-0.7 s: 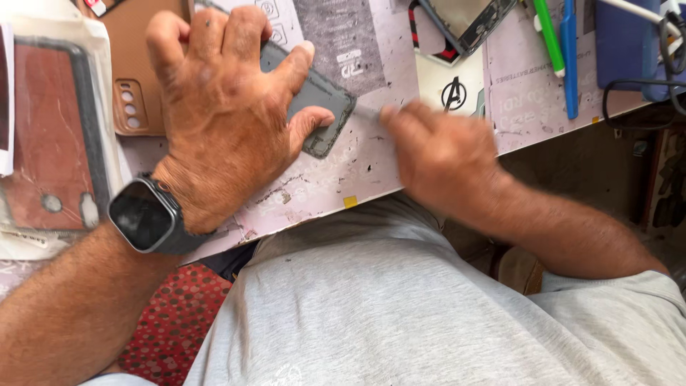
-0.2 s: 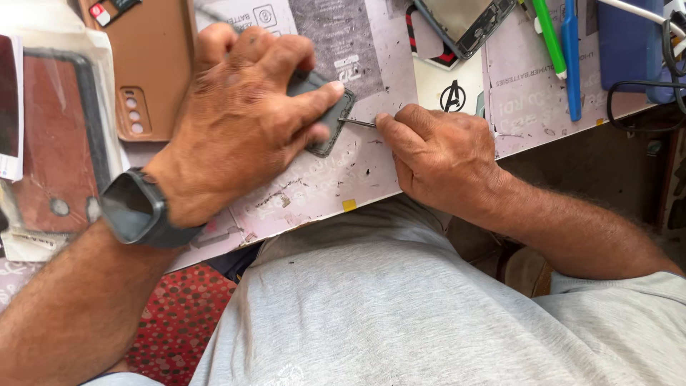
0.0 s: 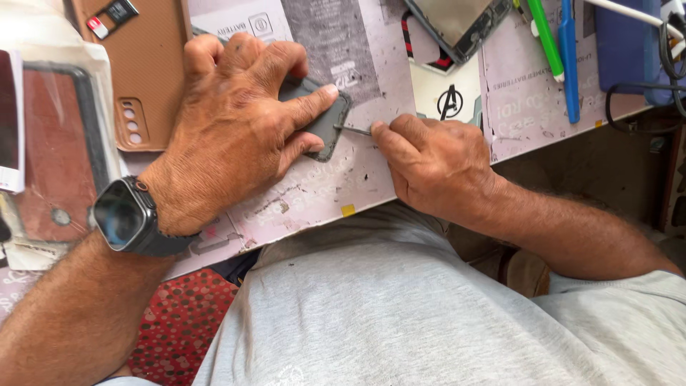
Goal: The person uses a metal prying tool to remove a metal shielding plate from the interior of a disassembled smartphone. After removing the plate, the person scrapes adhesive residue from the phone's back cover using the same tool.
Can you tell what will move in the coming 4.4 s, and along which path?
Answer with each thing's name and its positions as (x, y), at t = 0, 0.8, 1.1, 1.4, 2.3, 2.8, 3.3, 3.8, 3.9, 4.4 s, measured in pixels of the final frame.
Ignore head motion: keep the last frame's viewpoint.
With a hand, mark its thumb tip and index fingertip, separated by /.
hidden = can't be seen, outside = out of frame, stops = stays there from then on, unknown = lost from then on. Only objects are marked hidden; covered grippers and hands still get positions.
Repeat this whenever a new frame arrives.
thin metal prying tool: (367, 132) (370, 142) (380, 141) (379, 131) (373, 135) (385, 110) (371, 129) (373, 123) (370, 116) (365, 113)
left hand: (318, 150)/(331, 101) (323, 152)/(336, 103) (324, 151)/(337, 103) (320, 157)/(337, 110) (320, 155)/(326, 87) (320, 161)/(327, 99) (318, 158)/(325, 96) (314, 156)/(323, 100) (314, 154)/(322, 100) (312, 151)/(320, 93)
right hand: (391, 137)/(380, 121) (391, 135)/(383, 123) (401, 140)/(390, 126) (401, 131)/(395, 121) (393, 129)/(387, 120) (398, 117)/(395, 115) (387, 121)/(383, 114) (389, 126)/(390, 124) (388, 124)/(388, 124) (382, 121)/(382, 118)

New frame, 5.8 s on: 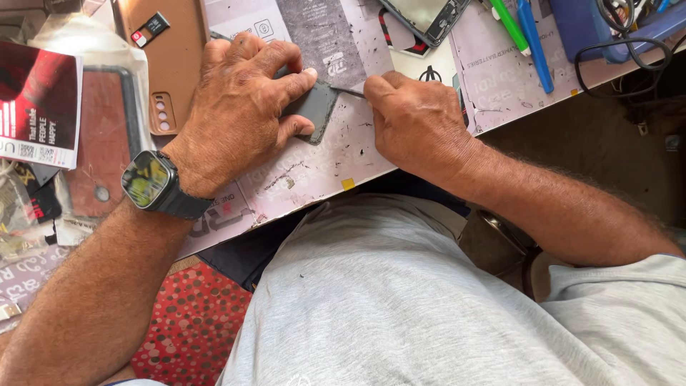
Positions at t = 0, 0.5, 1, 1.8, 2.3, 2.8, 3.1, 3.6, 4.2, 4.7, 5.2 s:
gray phone back cover: (266, 81) (262, 82) (265, 84) (282, 76) (281, 79) (281, 80) (281, 81) (282, 81) (283, 81) (283, 81) (280, 96)
thin metal prying tool: (361, 94) (361, 84) (361, 100) (352, 113) (353, 129) (350, 122) (350, 120) (347, 115) (354, 112) (354, 100) (371, 103)
left hand: (312, 131)/(315, 78) (311, 133)/(313, 81) (310, 134)/(313, 81) (315, 137)/(310, 87) (310, 141)/(310, 91) (309, 139)/(308, 89) (309, 141)/(309, 90) (311, 142)/(311, 92) (311, 147)/(308, 101) (311, 150)/(310, 98) (323, 138)/(283, 90)
right hand: (375, 100)/(378, 99) (370, 92)/(373, 93) (368, 99)/(374, 99) (360, 117)/(356, 110) (363, 125)/(359, 122) (361, 124)/(360, 120) (361, 122)/(360, 119) (358, 118)/(360, 117) (359, 110)/(362, 108) (360, 100)/(362, 104) (379, 104)/(384, 106)

